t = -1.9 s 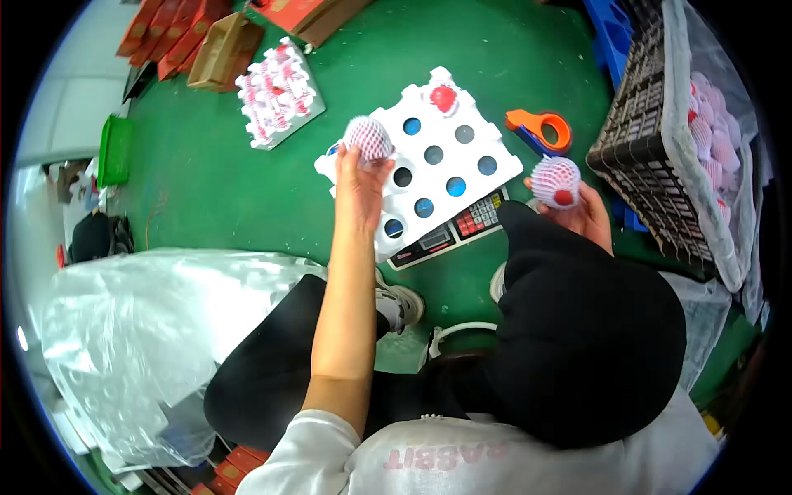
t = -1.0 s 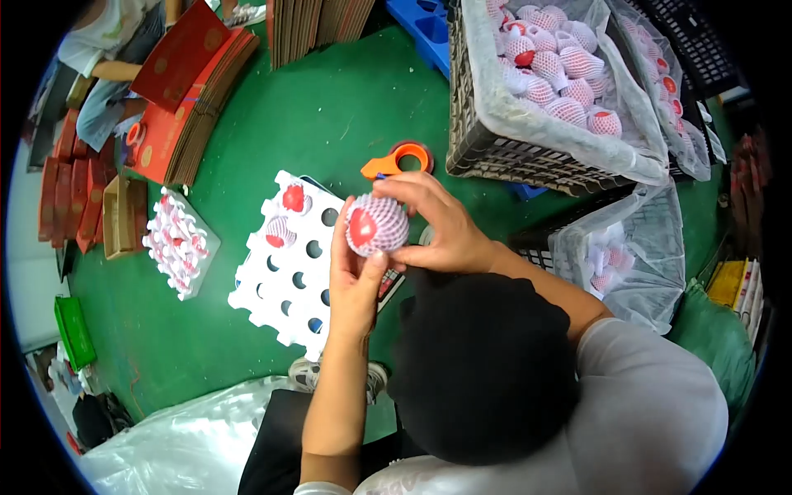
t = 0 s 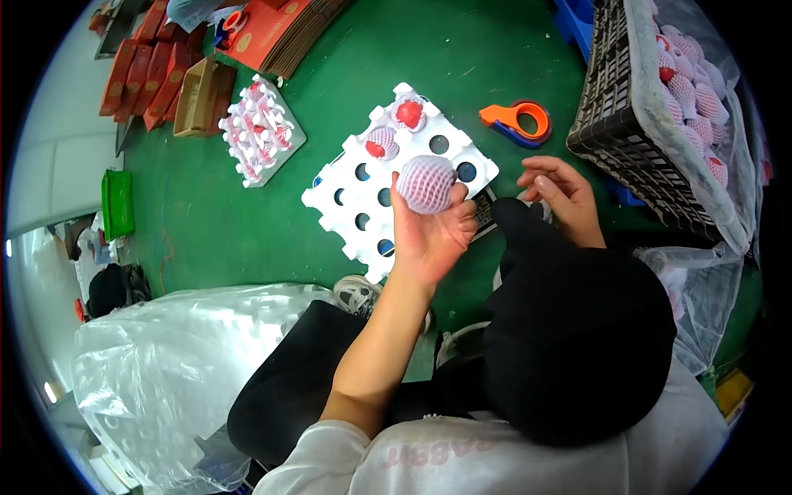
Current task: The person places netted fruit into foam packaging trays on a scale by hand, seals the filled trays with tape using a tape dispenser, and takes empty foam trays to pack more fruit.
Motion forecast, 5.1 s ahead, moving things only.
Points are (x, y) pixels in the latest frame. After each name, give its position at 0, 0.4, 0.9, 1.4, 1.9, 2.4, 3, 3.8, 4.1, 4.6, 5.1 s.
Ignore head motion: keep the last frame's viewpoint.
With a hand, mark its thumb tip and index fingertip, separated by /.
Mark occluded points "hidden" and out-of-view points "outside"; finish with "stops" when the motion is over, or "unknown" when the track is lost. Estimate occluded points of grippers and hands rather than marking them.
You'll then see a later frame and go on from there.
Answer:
netted red fruit: (426, 183) (414, 172) (347, 169) (359, 165) stops
netted red fruit: hidden hidden hidden hidden hidden (546, 180) (427, 192) (363, 186) (379, 175) (407, 164) (410, 166)
netted red fruit: hidden hidden hidden hidden hidden hidden (724, 93) (432, 140) stops
left hand: (395, 173)/(450, 173) (375, 175)/(420, 157) (356, 177)/(327, 160) (368, 182)/(352, 154) (477, 157)/(471, 123) (590, 189)/(551, 128) (405, 178)/(454, 157) (328, 188)/(351, 171) (366, 177)/(360, 159) (423, 177)/(425, 163) (456, 203)/(457, 185)
right hand: (537, 181)/(525, 165) (533, 180)/(521, 167) (559, 208)/(551, 198) unknown

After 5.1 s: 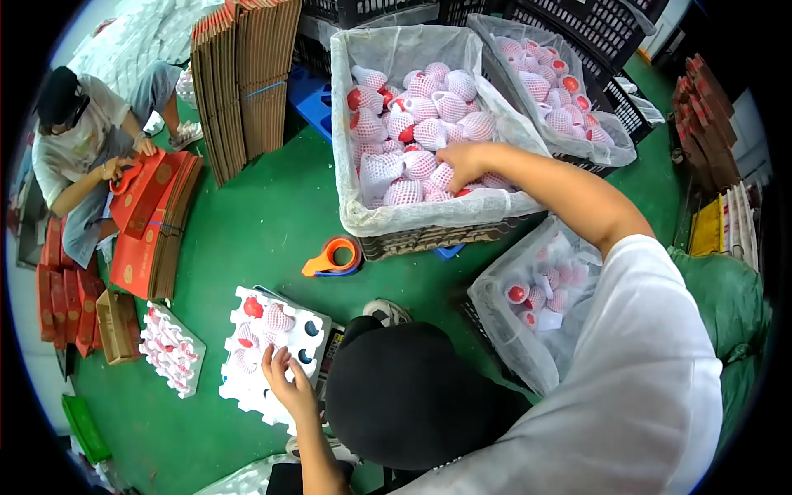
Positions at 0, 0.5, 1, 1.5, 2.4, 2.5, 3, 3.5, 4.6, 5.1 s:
netted red fruit: (448, 176) (398, 103) (405, 136) hidden hidden hidden hidden hidden hidden hidden
netted red fruit: hidden hidden (471, 126) (317, 285) (245, 375) (233, 385) stops
netted red fruit: hidden hidden hidden hidden (411, 89) (402, 93) (400, 89) (382, 95) (338, 352) (222, 397)
left hand: (292, 361)/(286, 350) (330, 267)/(334, 249) (336, 303)/(339, 287) (300, 311)/(305, 266) (232, 397)/(242, 363) (220, 403)/(232, 375) (237, 391)/(217, 386) (243, 394)/(219, 380) (316, 347)/(338, 339) (206, 409)/(213, 389)
right hand: (448, 184)/(439, 162) (435, 74)/(415, 92) (475, 137)/(476, 119) (380, 143)/(367, 113) (412, 78)/(407, 75) (408, 84)/(400, 77) (408, 77)/(401, 72) (393, 106)/(377, 73) (466, 115)/(459, 104) (383, 158)/(369, 131)

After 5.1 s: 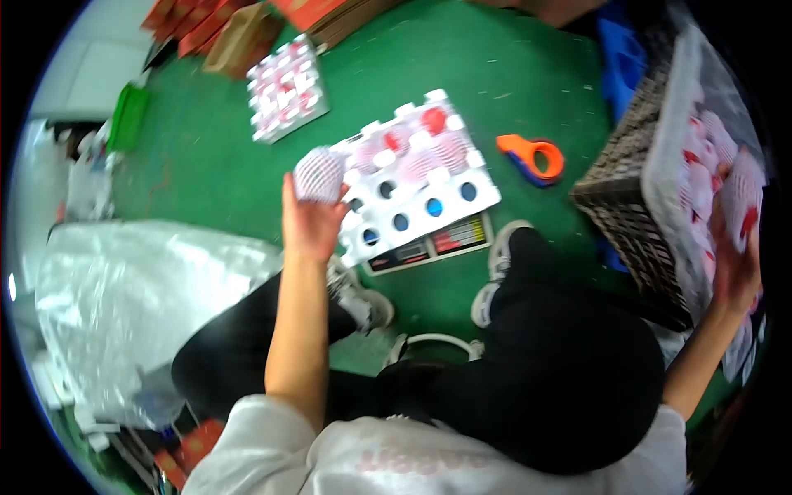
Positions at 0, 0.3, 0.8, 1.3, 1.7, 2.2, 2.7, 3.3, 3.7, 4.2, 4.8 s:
netted red fruit: (319, 176) (339, 195) (351, 200) stops
netted red fruit: (742, 198) (510, 171) (474, 187) (439, 206) (376, 180) stops
netted red fruit: hidden hidden hidden hidden hidden hidden (702, 193) (598, 251) (433, 197) (430, 208) (431, 206)
left hand: (289, 175)/(320, 161) (318, 194)/(335, 186) (353, 213)/(353, 194) (453, 213)/(422, 185) (389, 195)/(365, 171) (385, 202)/(378, 181) (454, 182)/(455, 150) (594, 275)/(594, 208) (418, 202)/(420, 180) (440, 228)/(441, 201) (438, 220)/(440, 199)
right hand: (743, 209)/(728, 158) (527, 156)/(475, 161) (496, 186)/(463, 190) (457, 243)/(445, 183) (579, 255)/(584, 219) (751, 211)/(753, 201) (696, 213)/(710, 188) (715, 228)/(696, 189) (715, 206)/(711, 190) (733, 216)/(734, 207) (688, 219)/(701, 223)

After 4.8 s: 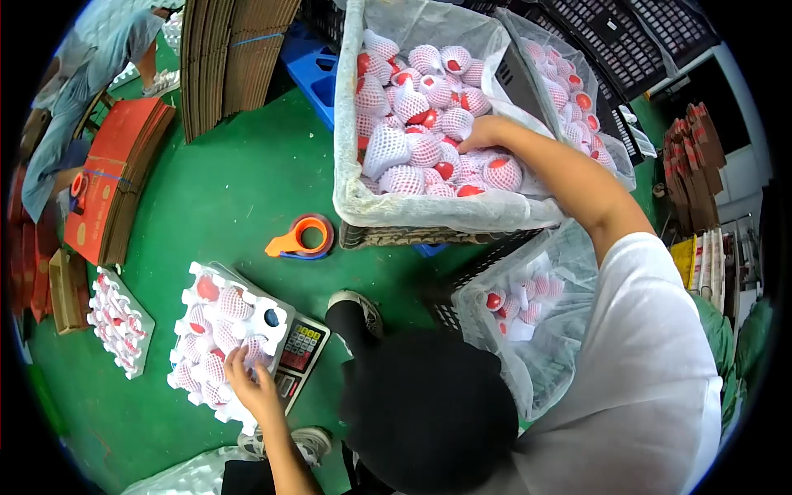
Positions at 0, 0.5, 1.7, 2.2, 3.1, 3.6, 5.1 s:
netted red fruit: hidden (472, 143) (259, 316) (263, 316) (262, 333) stops
netted red fruit: hidden hidden hidden (456, 116) (277, 376) (239, 380) (240, 390)
left hand: (259, 364)/(246, 349) (216, 364)/(206, 348) (270, 330)/(244, 313) (279, 328)/(272, 318) (253, 399)/(258, 365) (252, 389)/(225, 381) (227, 416)/(243, 407)
right hand: (459, 153)/(476, 139) (473, 156)/(478, 135) (467, 149)/(454, 116) (467, 142)/(449, 115) (265, 375)/(256, 358) (304, 309)/(295, 301) (270, 345)/(258, 329)

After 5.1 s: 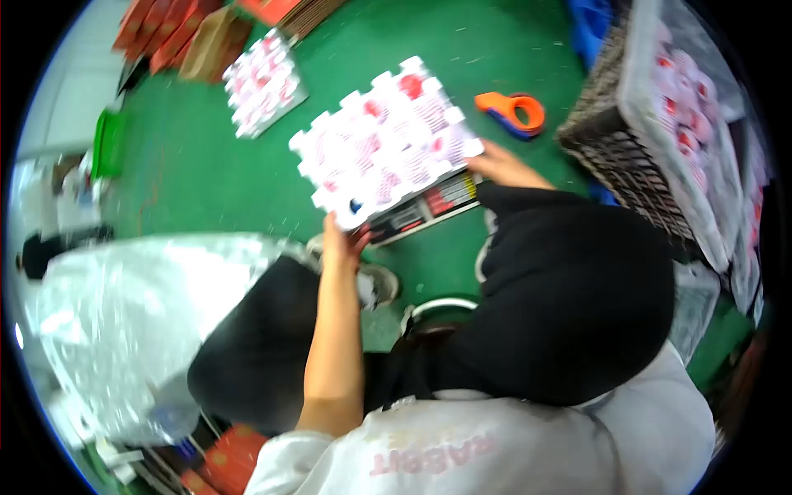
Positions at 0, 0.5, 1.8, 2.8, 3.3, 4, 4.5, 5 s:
orange and blue tape dispenser: (511, 113) (511, 113) (511, 113) (511, 113) (511, 113) (511, 113) (511, 113) (489, 101)
netted red fruit: hidden hidden (705, 72) (316, 189) (344, 191) (335, 191) stops
left hand: (331, 209)/(350, 213) (309, 212)/(285, 220) (390, 130)/(382, 107) (307, 207)/(287, 193) (348, 209)/(334, 199) (238, 189)/(233, 178) (238, 186)/(234, 175) (149, 139)/(150, 121)
right hand: (461, 160)/(451, 142) (699, 178)/(663, 127) unknown

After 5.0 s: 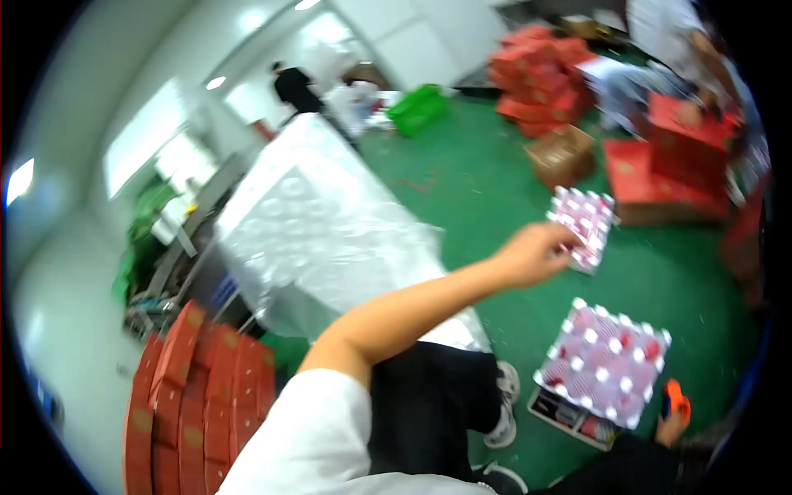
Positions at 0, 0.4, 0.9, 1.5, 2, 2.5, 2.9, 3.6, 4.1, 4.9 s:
white foam tray: (603, 363) (603, 363) (600, 351) (602, 343) stops
orange and blue tape dispenser: (674, 403) (660, 374) (657, 363) (634, 347) (610, 354) (607, 345) (671, 331) (692, 331) (691, 335) (676, 332)
left hand: (568, 258)/(577, 246) (534, 318)/(535, 326) (552, 318)/(568, 335) (563, 302)/(578, 269) (562, 348)/(579, 324) (583, 321)/(587, 325) (551, 286)/(552, 290) (560, 295)/(562, 299) stops
right hand: (667, 415)/(682, 400) (644, 396)/(647, 381) (652, 363)/(644, 370) (618, 387)/(639, 342) (603, 391)/(613, 355) (613, 373)/(622, 337) (674, 352)/(682, 332) (694, 346)/(702, 334) (690, 345)/(698, 345) (677, 344)/(688, 335)

